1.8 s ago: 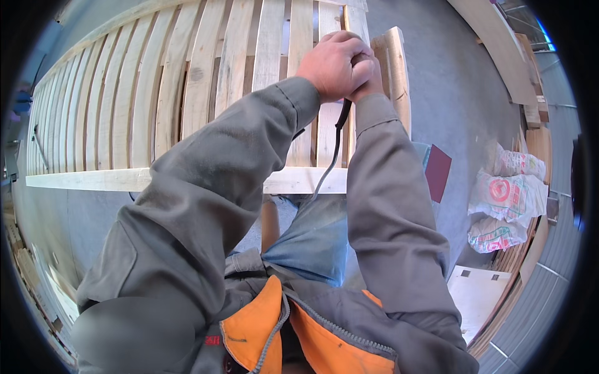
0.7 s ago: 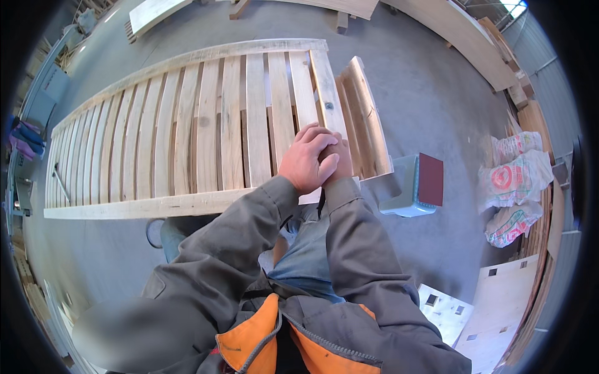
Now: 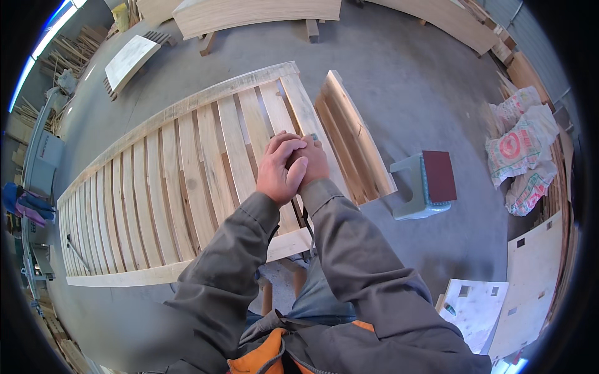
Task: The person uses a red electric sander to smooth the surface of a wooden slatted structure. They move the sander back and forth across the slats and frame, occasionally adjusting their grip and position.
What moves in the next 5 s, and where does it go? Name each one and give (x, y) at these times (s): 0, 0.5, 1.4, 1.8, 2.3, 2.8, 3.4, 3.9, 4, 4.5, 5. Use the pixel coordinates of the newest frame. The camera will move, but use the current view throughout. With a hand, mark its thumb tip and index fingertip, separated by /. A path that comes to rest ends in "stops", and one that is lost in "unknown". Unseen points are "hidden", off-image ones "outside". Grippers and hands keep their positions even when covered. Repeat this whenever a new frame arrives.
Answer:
red electric sander: (294, 166) (281, 140) (265, 112) (266, 99) (270, 101) (277, 122) (294, 160) (301, 186) (303, 190) (311, 208) (299, 186)
left hand: (302, 162)/(301, 145) (288, 129)/(288, 117) (266, 77)/(270, 72) (266, 60)/(268, 58) (268, 65)/(270, 63) (274, 88)/(275, 83) (300, 150)/(298, 136) (310, 181)/(307, 164) (313, 187)/(310, 170) (322, 209)/(318, 188) (306, 179)/(304, 159)
right hand: (286, 164)/(289, 152) (273, 138)/(276, 128) (261, 96)/(263, 86) (260, 79)/(263, 74) (265, 83)/(266, 77) (270, 103)/(269, 100) (289, 157)/(290, 147) (294, 181)/(294, 165) (297, 187)/(296, 169) (303, 199)/(300, 176) (290, 178)/(291, 166)

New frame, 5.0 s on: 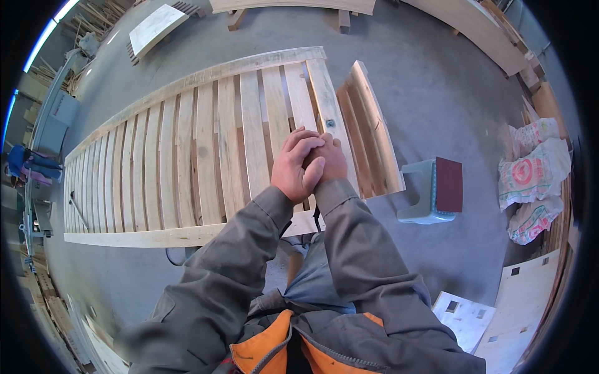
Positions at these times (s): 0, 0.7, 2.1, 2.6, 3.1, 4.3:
red electric sander: (310, 168) (311, 183) (318, 179) (316, 148) (315, 166) (307, 104)
left hand: (319, 161)/(320, 142) (321, 182)/(321, 162) (209, 286)/(203, 276) (198, 267)/(197, 266) (201, 268)/(199, 267) (193, 261)/(193, 255)
right hand: (302, 159)/(305, 147) (300, 177)/(304, 165) (316, 171)/(329, 137) (314, 139)/(323, 106) (316, 161)/(322, 123) (301, 95)/(317, 65)

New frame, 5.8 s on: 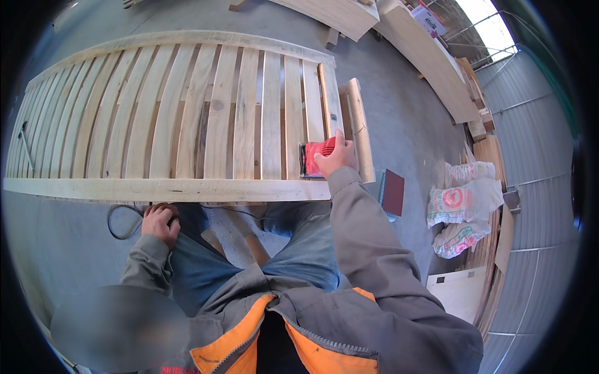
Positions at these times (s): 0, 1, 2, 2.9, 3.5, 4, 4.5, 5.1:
red electric sander: (316, 157) (308, 101) (315, 71) (312, 116) (315, 139) (311, 95) (316, 75) (312, 78)
right hand: (320, 154)/(339, 131) (309, 92)/(327, 74) (315, 59)/(330, 45) (315, 110)/(330, 92) (316, 133)/(333, 112) (313, 85)/(329, 70) (317, 64)/(330, 51) (312, 66)/(323, 51)

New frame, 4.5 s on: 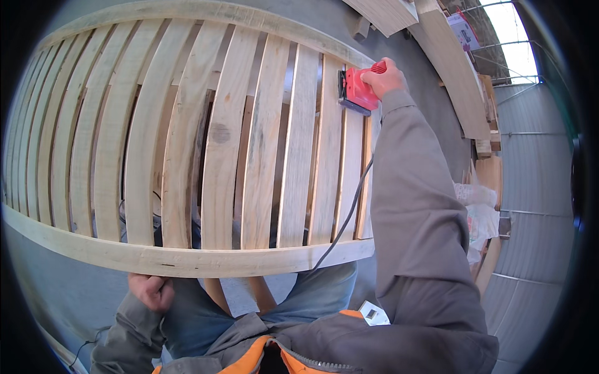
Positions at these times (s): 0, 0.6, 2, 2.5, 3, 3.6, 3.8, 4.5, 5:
red electric sander: (358, 88) (355, 93) (359, 91) (350, 139) (362, 152) (365, 120) (366, 111) (365, 84) (362, 84)
right hand: (365, 76)/(383, 59) (361, 79)/(375, 59) (364, 77)/(378, 60) (358, 129)/(374, 101) (368, 140)/(383, 113) (371, 105)/(383, 85) (371, 96)/(382, 80) (368, 67)/(378, 60) (366, 70)/(379, 61)

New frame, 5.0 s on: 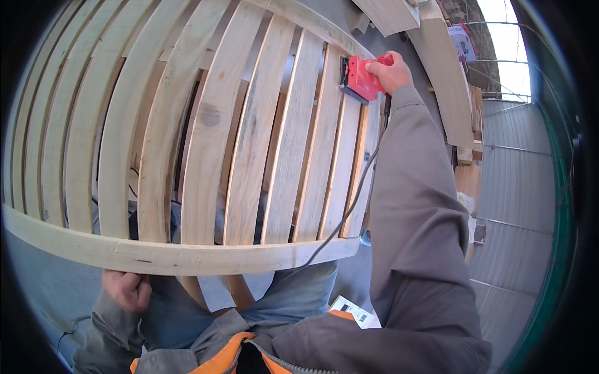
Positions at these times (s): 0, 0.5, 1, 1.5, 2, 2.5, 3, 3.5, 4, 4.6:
red electric sander: (361, 78) (349, 127) (338, 187) (342, 201) (353, 144) (361, 109) (363, 82) (359, 76) (351, 119) (337, 188)
right hand: (368, 65)/(382, 57) (357, 116)/(376, 93) (347, 186)/(372, 155) (352, 197)/(375, 170) (364, 135)/(382, 113) (368, 95)/(383, 81) (369, 67)/(381, 60) (366, 63)/(380, 55) (361, 108)/(381, 88) (345, 185)/(370, 156)

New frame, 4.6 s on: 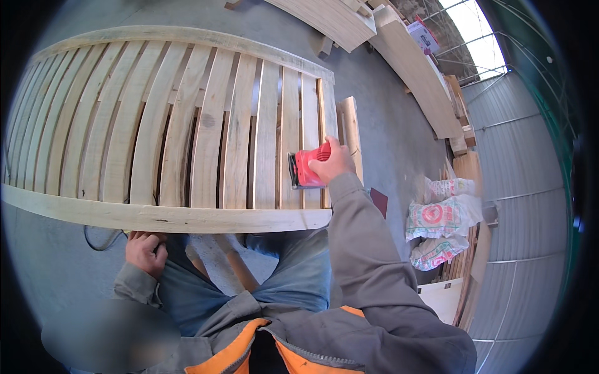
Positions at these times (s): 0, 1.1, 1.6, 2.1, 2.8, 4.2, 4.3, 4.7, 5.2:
red electric sander: (309, 167) (316, 141) (316, 113) (315, 93) (312, 95) (313, 187) (317, 180) (316, 154) (316, 127)
right hand: (312, 161)/(329, 138) (321, 129)/(333, 111) (318, 101)/(330, 87) (316, 80)/(326, 72) (315, 85)/(329, 71) (317, 182)/(332, 156) (321, 174)/(336, 151) (321, 146)/(335, 125) (321, 117)/(333, 99)

